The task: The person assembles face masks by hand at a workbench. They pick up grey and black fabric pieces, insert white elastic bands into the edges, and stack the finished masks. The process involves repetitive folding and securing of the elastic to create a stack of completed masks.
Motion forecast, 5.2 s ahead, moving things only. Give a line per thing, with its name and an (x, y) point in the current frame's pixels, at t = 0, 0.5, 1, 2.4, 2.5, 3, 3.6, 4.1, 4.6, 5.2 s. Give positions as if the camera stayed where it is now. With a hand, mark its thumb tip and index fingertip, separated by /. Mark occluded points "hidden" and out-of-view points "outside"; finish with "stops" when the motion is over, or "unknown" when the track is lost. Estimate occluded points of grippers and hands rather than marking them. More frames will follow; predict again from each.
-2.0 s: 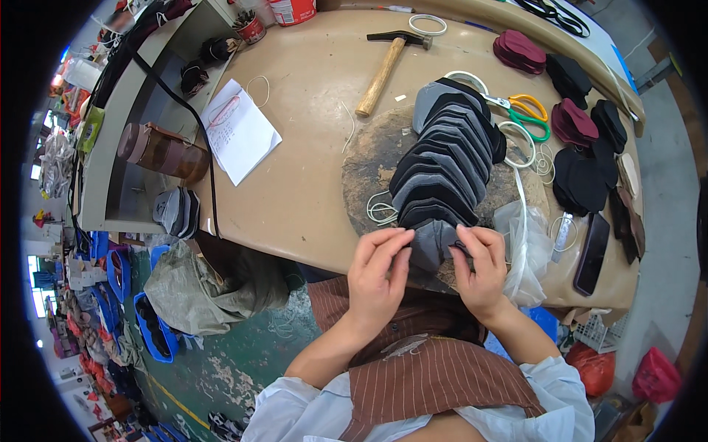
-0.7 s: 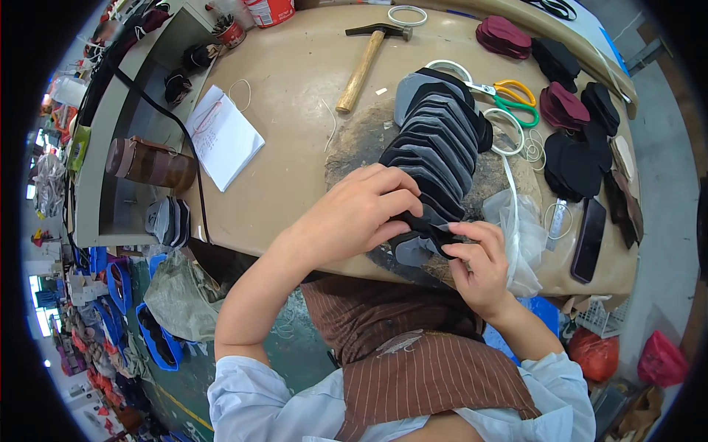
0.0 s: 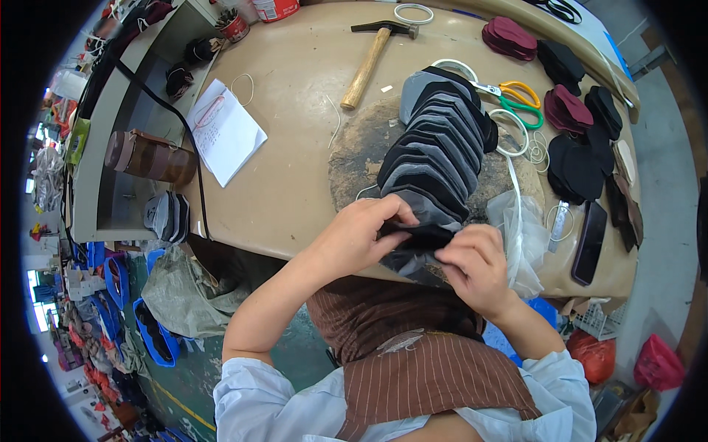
bunch of grey and black fabric pieces: (415, 257) (446, 295) (444, 291) (430, 240) (420, 239) (425, 252) (462, 296) (408, 228) (422, 248) (455, 254)
black fabric piece: (420, 232) (416, 241) (412, 242) (434, 300) (429, 305) (319, 168) (315, 155) hidden hidden hidden
black fabric piece: hidden hidden hidden hidden hidden (426, 202) (340, 204) (315, 173) stops
left hand: (396, 236)/(408, 220) (385, 241)/(402, 229) (387, 240)/(404, 227) (398, 306)/(413, 300) (394, 311)/(408, 305) (310, 159)/(291, 140) (341, 198)/(339, 180) (388, 170)/(391, 154) (412, 191)/(411, 157) (408, 192)/(411, 163)
right hand: (442, 262)/(442, 252) (468, 298)/(472, 288) (461, 300)/(460, 287) (440, 237)/(446, 225) (436, 232)/(444, 215) (447, 256)/(447, 235) (477, 287)/(471, 268) (433, 232)/(427, 213) (448, 263)/(443, 245) (480, 279)/(478, 255)

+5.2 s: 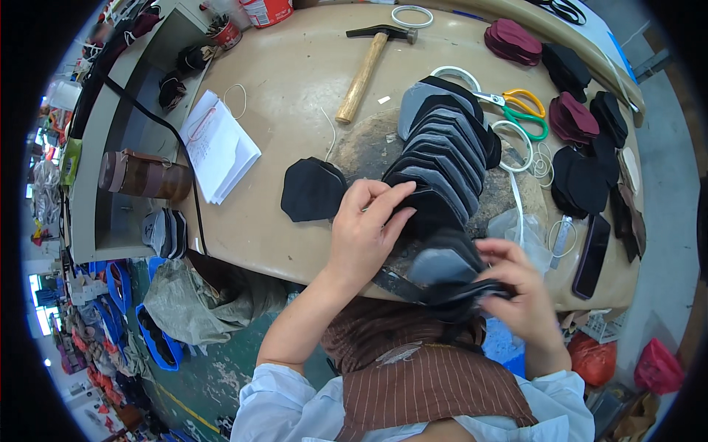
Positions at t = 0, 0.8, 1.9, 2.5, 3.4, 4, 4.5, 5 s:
bunch of grey and black fabric pieces: (454, 276) (528, 222) stops
black fabric piece: (431, 213) (431, 213) (434, 217) (434, 220) (424, 282) (296, 185) stops
bunch of grey and black fabric pieces: hidden hidden hidden hidden (412, 223) (417, 230) (421, 238) (427, 253)
left hand: (407, 212)/(409, 185) (404, 218)/(414, 195) (411, 231)/(425, 215) (412, 231)/(429, 216) (400, 308)/(405, 304) (360, 191)/(357, 166) (389, 199)/(394, 173) (399, 209)/(397, 179)
right hand: (479, 301)/(477, 279) (483, 236)/(483, 192) (455, 234)/(440, 202) (456, 234)/(440, 202) (434, 217)/(433, 194) (441, 223)/(446, 196) (444, 229)/(448, 216) (451, 240)/(452, 234)

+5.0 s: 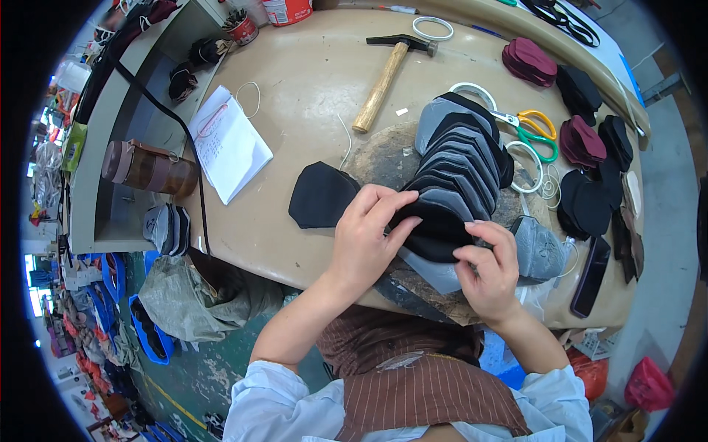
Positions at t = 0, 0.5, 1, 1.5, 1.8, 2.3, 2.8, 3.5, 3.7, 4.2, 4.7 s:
bunch of grey and black fabric pieces: (438, 269) (466, 290) (428, 239) (448, 277) (500, 318) (547, 243) stops
black fabric piece: (429, 227) (374, 237) (321, 198) (321, 198) (321, 198) (321, 198) (321, 198) (321, 198) (321, 198) hidden hidden
black fabric piece: hidden hidden hidden (451, 214) (451, 214) (451, 214) (448, 220) (448, 249) (411, 363) (320, 190) (320, 190)
bunch of grey and black fabric pieces: hidden hidden hidden hidden hidden hidden hidden (431, 207) (435, 217) (437, 249) (515, 267)
black fabric piece: hidden hidden hidden hidden hidden hidden hidden hidden hidden (439, 200) (451, 216)
left hand: (411, 223)/(412, 193) (345, 216)/(335, 202) (396, 201)/(400, 176) (425, 205)/(437, 179) (415, 210)/(438, 188) (416, 217)/(440, 189) (416, 217)/(439, 194) (423, 274)/(425, 270) (376, 354)/(381, 345) (404, 198)/(412, 162) (427, 205)/(434, 197)
right hand: (461, 256)/(463, 251) (489, 282)/(477, 261) (453, 236)/(448, 232) (470, 285)/(456, 253) (522, 313)/(514, 287) (492, 231)/(486, 187) (474, 225)/(461, 194) (461, 217)/(468, 205) (457, 217)/(461, 195) (472, 255)/(468, 240) (534, 269)/(529, 247)

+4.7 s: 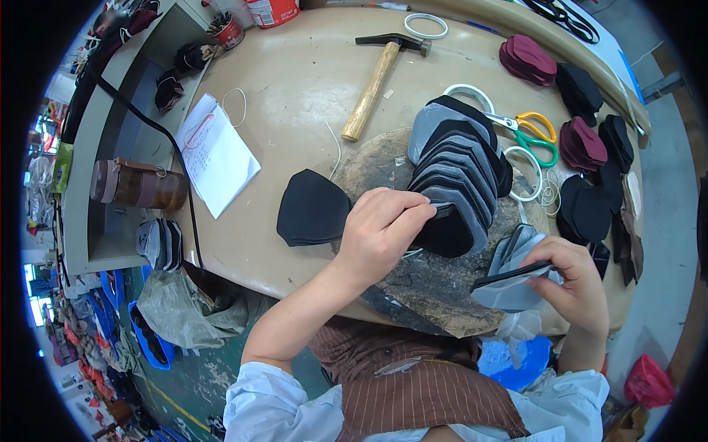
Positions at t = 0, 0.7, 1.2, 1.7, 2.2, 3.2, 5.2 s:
bunch of grey and black fabric pieces: (511, 286) (545, 257) (545, 257) hidden hidden hidden hidden
black fabric piece: (445, 231) (314, 206) (308, 204) (308, 204) (308, 204) hidden hidden
bunch of grey and black fabric pieces: hidden (436, 229) (438, 242) (531, 268) (516, 282) hidden hidden
black fabric piece: hidden hidden (453, 201) (458, 228) (451, 282) (310, 202) hidden
bunch of grey and black fabric pieces: hidden hidden hidden hidden (440, 218) (470, 259) (457, 253)
left hand: (421, 219)/(427, 211) (306, 188)/(297, 164) (426, 200)/(438, 174) (425, 215)/(437, 205) (419, 309)/(422, 304) (453, 234)/(466, 208) (438, 206)/(450, 187)
right hand: (531, 284)/(527, 263) (468, 226)/(465, 211) (474, 262)/(462, 248) (546, 255)/(553, 208) (465, 209)/(464, 193) (502, 272)/(495, 256) (473, 276)/(466, 245)

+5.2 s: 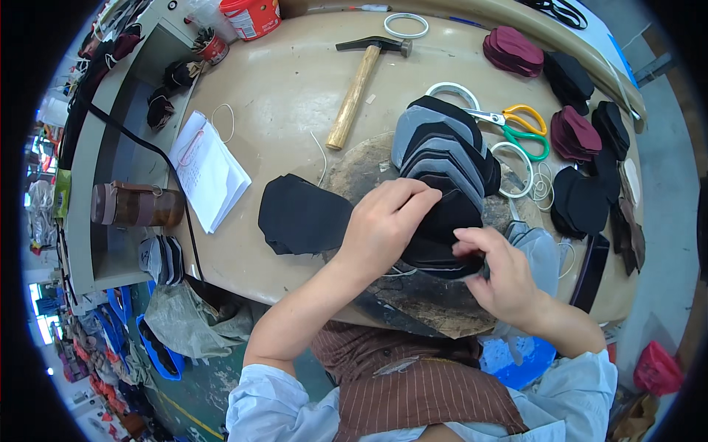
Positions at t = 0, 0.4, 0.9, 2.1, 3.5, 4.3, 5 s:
bunch of grey and black fabric pieces: (442, 256) (524, 266) (506, 277) stops
black fabric piece: hidden (454, 221) (449, 223) (447, 222) (450, 224) (290, 210) (290, 210)
black fabric piece: hidden hidden hidden hidden hidden (434, 220) (539, 284)
left hand: (425, 209)/(435, 189) (419, 212)/(441, 195) (419, 213)/(435, 195) (424, 217)/(438, 199) (432, 209)/(440, 197) (372, 192)/(383, 173) (327, 207)/(329, 191)
right hand: (464, 277)/(453, 247) (536, 255)/(536, 220) (463, 206)/(455, 185) (467, 203)/(455, 189) (470, 192)/(459, 181) (459, 217)/(452, 190) (550, 264)/(559, 237)

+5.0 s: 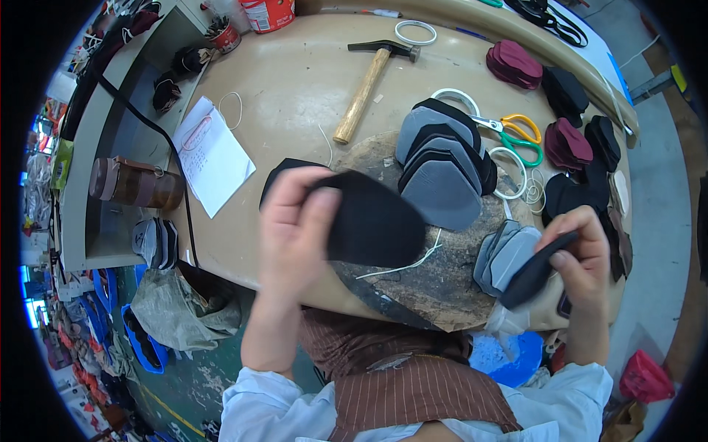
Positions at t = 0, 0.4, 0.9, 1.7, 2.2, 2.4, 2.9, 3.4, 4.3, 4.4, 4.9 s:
fanned stack of grey and black fabric pieces: (442, 155) (442, 155) (439, 156) (422, 202) stops
black fabric piece: (367, 219) (299, 200) (299, 200) (299, 200) (299, 200) (299, 200) (299, 200) (299, 200) (299, 200) (299, 200) hidden
black fabric piece: (535, 271) (498, 253) (498, 253) (498, 253) (498, 253) (498, 253) hidden hidden hidden hidden hidden
grey fabric piece: (442, 196) (442, 196) (447, 196) (411, 268) (520, 267) (552, 258) stops
black fabric piece: hidden hidden hidden hidden (430, 257) (430, 257) (430, 257) (415, 265) (420, 273) (427, 270) (306, 206)
grey fabric piece: hidden hidden hidden hidden hidden hidden hidden hidden (409, 239) (409, 237) (408, 269)
left hand: (335, 194)/(338, 178) (335, 191)/(322, 157) (436, 209)/(407, 152) (399, 274)/(386, 234) (409, 258)/(402, 223) (403, 256)/(403, 230) (391, 257)/(407, 237) (394, 251)/(403, 232) (396, 265)/(402, 257) (403, 287)/(407, 278) (277, 191)/(262, 162)
right hand: (543, 259)/(551, 233) (469, 202)/(480, 145) (441, 134)/(442, 104) (432, 268)/(431, 240) (532, 260)/(541, 230) (494, 273)/(508, 227) (482, 276)/(493, 232) (437, 265)/(427, 240) (432, 258)/(428, 242) (429, 252)/(428, 240) (433, 271)/(431, 247)

